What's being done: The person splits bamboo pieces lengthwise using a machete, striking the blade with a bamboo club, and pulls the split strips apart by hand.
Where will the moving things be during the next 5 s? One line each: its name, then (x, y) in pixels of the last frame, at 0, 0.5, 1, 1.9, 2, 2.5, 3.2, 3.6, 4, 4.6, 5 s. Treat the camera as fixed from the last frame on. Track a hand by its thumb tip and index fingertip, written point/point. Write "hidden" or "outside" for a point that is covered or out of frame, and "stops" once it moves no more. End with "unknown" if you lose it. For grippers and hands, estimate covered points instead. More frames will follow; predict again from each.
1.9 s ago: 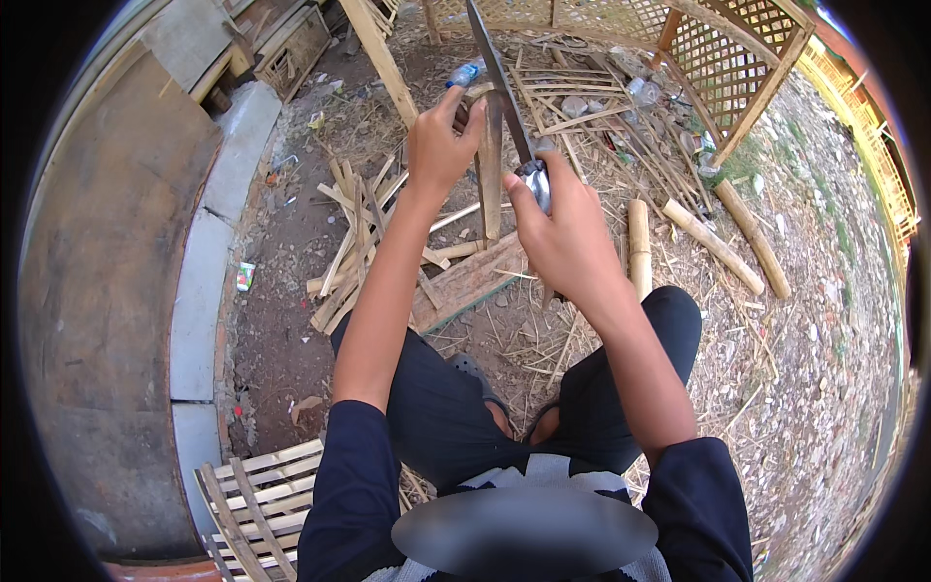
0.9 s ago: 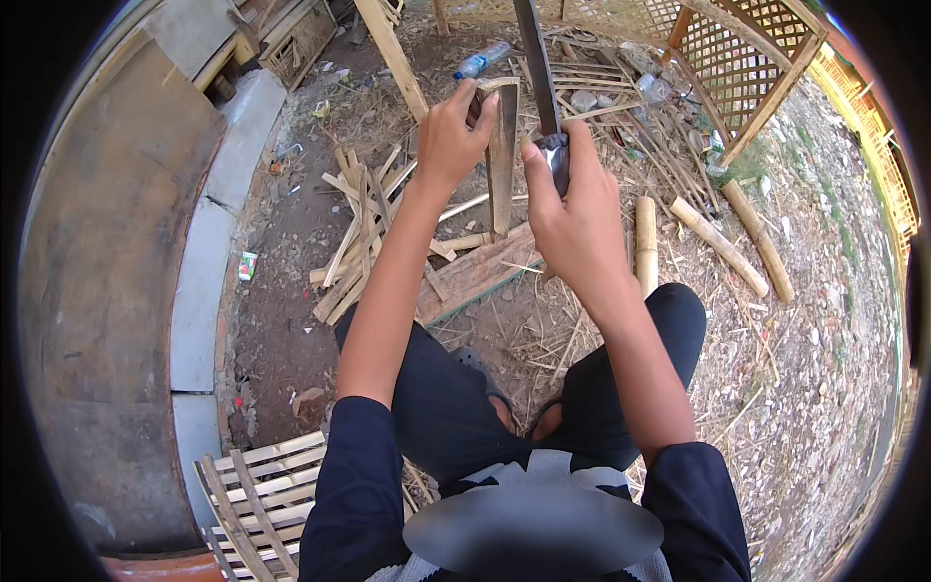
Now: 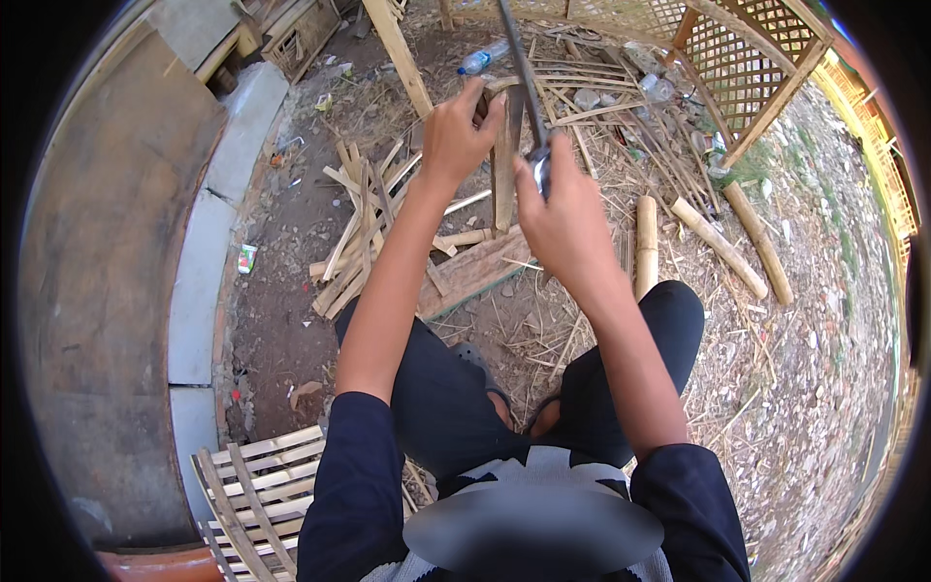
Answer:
machete with silver handle: (534, 119) (537, 123) (579, 112) (547, 122) (555, 116) (519, 122) (523, 121) (491, 112) (489, 126) (470, 151) (463, 177)
thick bamboo club: (647, 247) (647, 247) (647, 247) (647, 247) (647, 247) (649, 231) hidden (717, 26) (767, 24) (720, 18) (657, 28)
wide bamboo slat: (503, 157) (508, 160) (507, 114) stops
left hand: (505, 99)/(487, 93) (508, 103)/(484, 100) (553, 165)/(588, 191) (542, 153)/(579, 189) (530, 153)/(567, 191) (493, 167)/(536, 208) (498, 172)/(541, 213) (469, 158)/(513, 190) (472, 160)/(515, 193) (448, 199)/(488, 227) (444, 220)/(483, 251)
right hand: (526, 162)/(549, 154) (524, 177)/(550, 176) (573, 151)/(583, 166) (663, 329)/(673, 335) (646, 330)/(657, 336) (654, 298)/(669, 302) (799, 77)/(823, 71) (740, 131)/(768, 95) (723, 67)/(757, 32) (674, 93)/(706, 53) (683, 114)/(710, 70)

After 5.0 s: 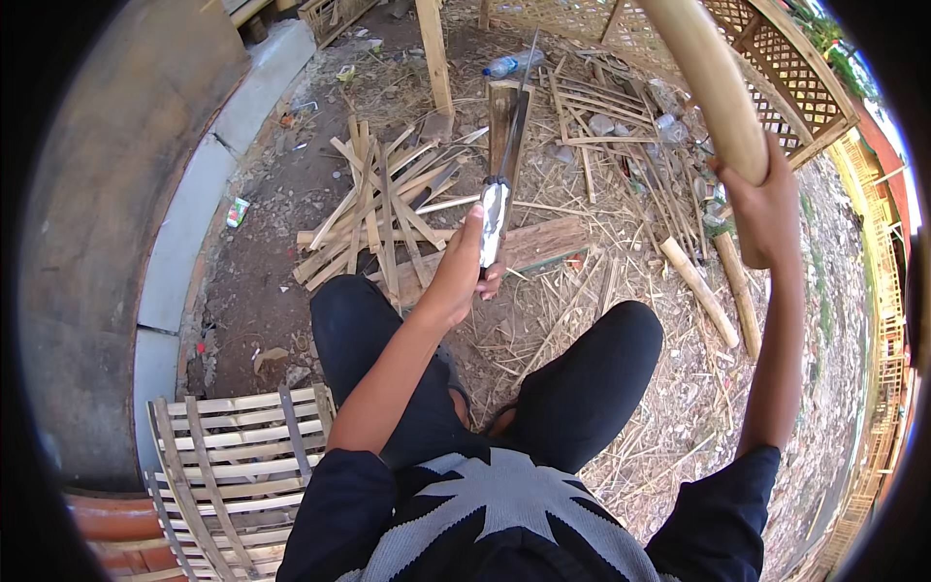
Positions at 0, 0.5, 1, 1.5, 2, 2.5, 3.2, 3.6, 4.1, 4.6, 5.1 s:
machete with silver handle: (502, 167) (528, 193) (523, 186) (520, 190) (521, 208) (511, 211) (524, 231) (527, 226) (518, 224) (517, 238) (514, 224)
thick bamboo club: (716, 84) (627, 118) (660, 130) (752, 89) (619, 124) (576, 187) (599, 188) (607, 184) (652, 165) (715, 156) (630, 177)
wide bamboo slat: (500, 138) (530, 151) (526, 149) (525, 139) (533, 147) (514, 150) (559, 161) (561, 155) (559, 153) (559, 163) (530, 152)
thin bamboo strip: hidden hidden (541, 141) (540, 139) (548, 149) (530, 151) (577, 166) (579, 159) (576, 161) (577, 173) (554, 156)
left hand: (476, 203)/(504, 241) (502, 222)/(521, 256) (500, 213)/(522, 246) (501, 211)/(517, 243) (506, 227)/(515, 256) (498, 231)/(515, 258) (524, 249)/(511, 264) (523, 241)/(499, 237) (505, 244)/(491, 242) (493, 262)/(488, 258) (485, 258)/(479, 253)
right hand: (715, 161)/(746, 129) (684, 232)/(706, 193) (660, 202)/(678, 164) (732, 126)/(753, 108) (661, 205)/(681, 180) (610, 264)/(622, 236) (630, 258)/(645, 235) (632, 252)/(653, 230) (633, 241)/(656, 222) (692, 224)/(715, 214) (643, 255)/(661, 234)

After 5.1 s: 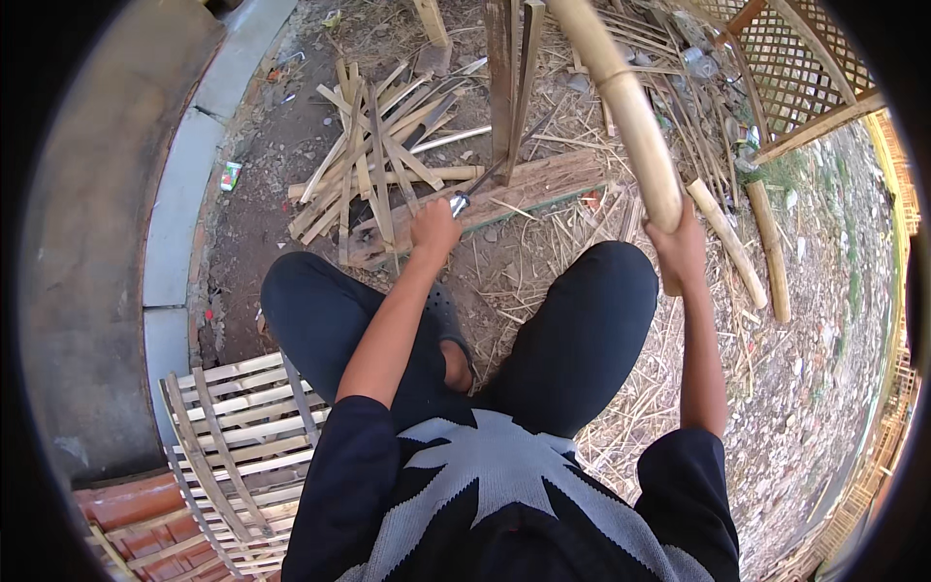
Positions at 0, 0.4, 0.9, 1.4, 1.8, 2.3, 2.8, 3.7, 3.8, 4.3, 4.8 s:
machete with silver handle: (486, 178) (490, 188) (496, 209) (499, 200) (504, 196) (499, 203) (485, 217) stops
thick bamboo club: (633, 116) (575, 185) (670, 187) (672, 239) (670, 229) stops
thin bamboo strip: (524, 90) (541, 84) (603, 221) (603, 221) (603, 221) (647, 190) (540, 146) (335, 125) (326, 126) (269, 148) (293, 159)
left hand: (451, 220)/(446, 214) (455, 211)/(451, 207) (449, 242)/(444, 238) (460, 239)/(452, 233) (484, 224)/(471, 220) (486, 228)/(469, 232) (381, 161)/(422, 159) (254, 106)/(269, 113) (256, 107)/(268, 113) (242, 130)/(249, 130) (252, 115)/(264, 114)
right hand: (650, 223)/(677, 196) (603, 239)/(621, 223) (633, 251)/(647, 251) (640, 291)/(651, 297) (636, 249)/(651, 233) (670, 226)/(679, 222) (610, 171)/(630, 161) (459, 163)/(477, 151) (446, 161)/(464, 150) (373, 175)/(380, 181) (320, 211)/(337, 187)

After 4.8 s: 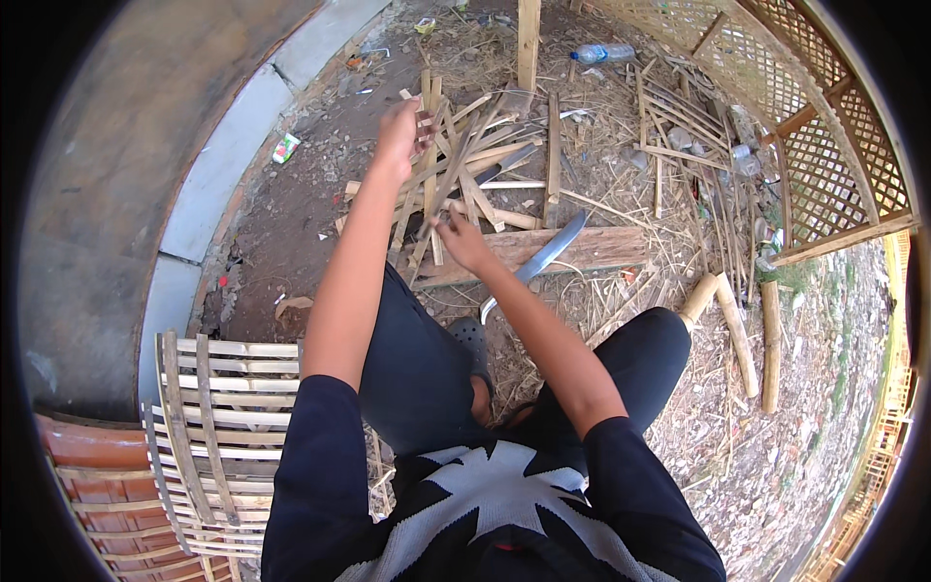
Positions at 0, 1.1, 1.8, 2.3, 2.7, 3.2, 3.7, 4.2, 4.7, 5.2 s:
wide bamboo slat: (553, 148) (553, 148) (553, 148) (553, 148) (553, 148) (553, 148) (553, 148) (564, 147) (574, 140) (600, 135)
thin bamboo strip: (454, 167) (513, 127) hidden hidden hidden hidden hidden hidden hidden hidden
left hand: (417, 100)/(423, 105) (669, 200)/(647, 185) (690, 211)/(660, 189) (685, 239)/(658, 213) (665, 299)/(633, 274) (641, 292)/(615, 258) (667, 232)/(640, 207) (671, 188)/(654, 173) (663, 213)/(642, 197) (660, 283)/(631, 256)
right hand: (437, 226)/(453, 206) (577, 273)/(577, 270) (643, 223)/(643, 220) (671, 272)/(672, 268) (641, 302)/(642, 293) (618, 316)/(620, 310) (595, 242)/(602, 238) (588, 186)/(606, 174) (607, 171)/(622, 159) (686, 148)/(696, 140)

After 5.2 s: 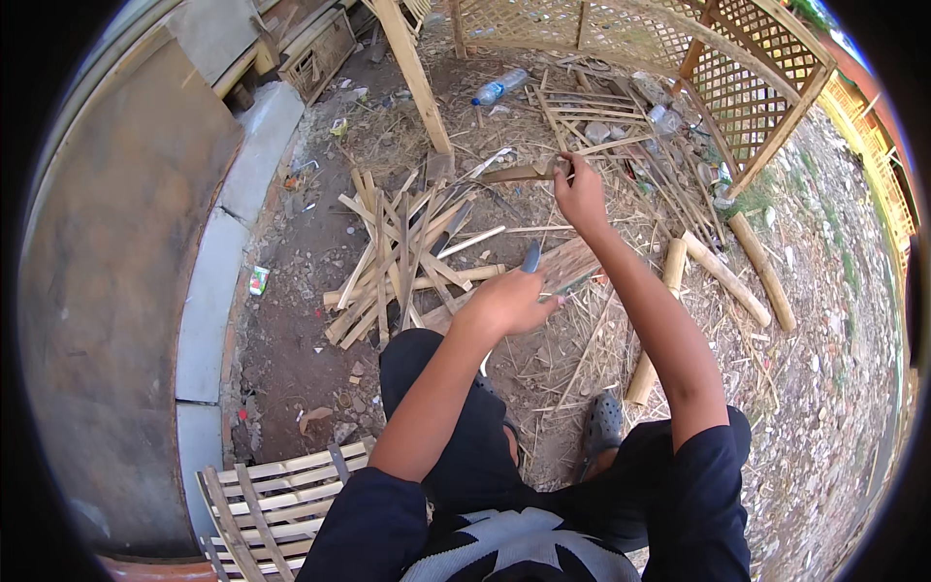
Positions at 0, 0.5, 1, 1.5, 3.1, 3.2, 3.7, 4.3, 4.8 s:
machete with silver handle: (531, 260) (531, 260) (531, 260) (531, 260) (531, 260) (531, 260) (508, 325) (551, 312) (673, 258)
wide bamboo slat: (516, 175) (538, 201) (562, 226) (552, 227) (565, 258) (557, 258) (555, 248) (568, 236) (549, 232)
left hand: (558, 299)/(534, 286) (538, 319)/(516, 295) (574, 256)/(547, 217) (601, 200)/(583, 192) (615, 265)/(592, 237) (611, 265)/(589, 236) (592, 244)/(571, 220) (583, 228)/(572, 216) (551, 228)/(542, 218)
right hand: (556, 172)/(564, 159) (577, 179)/(577, 167) (609, 192)/(598, 173) (624, 212)/(633, 186) (526, 393)/(533, 380) (502, 386)/(512, 372) (493, 349)/(497, 351) (542, 341)/(545, 347) (684, 304)/(690, 309)

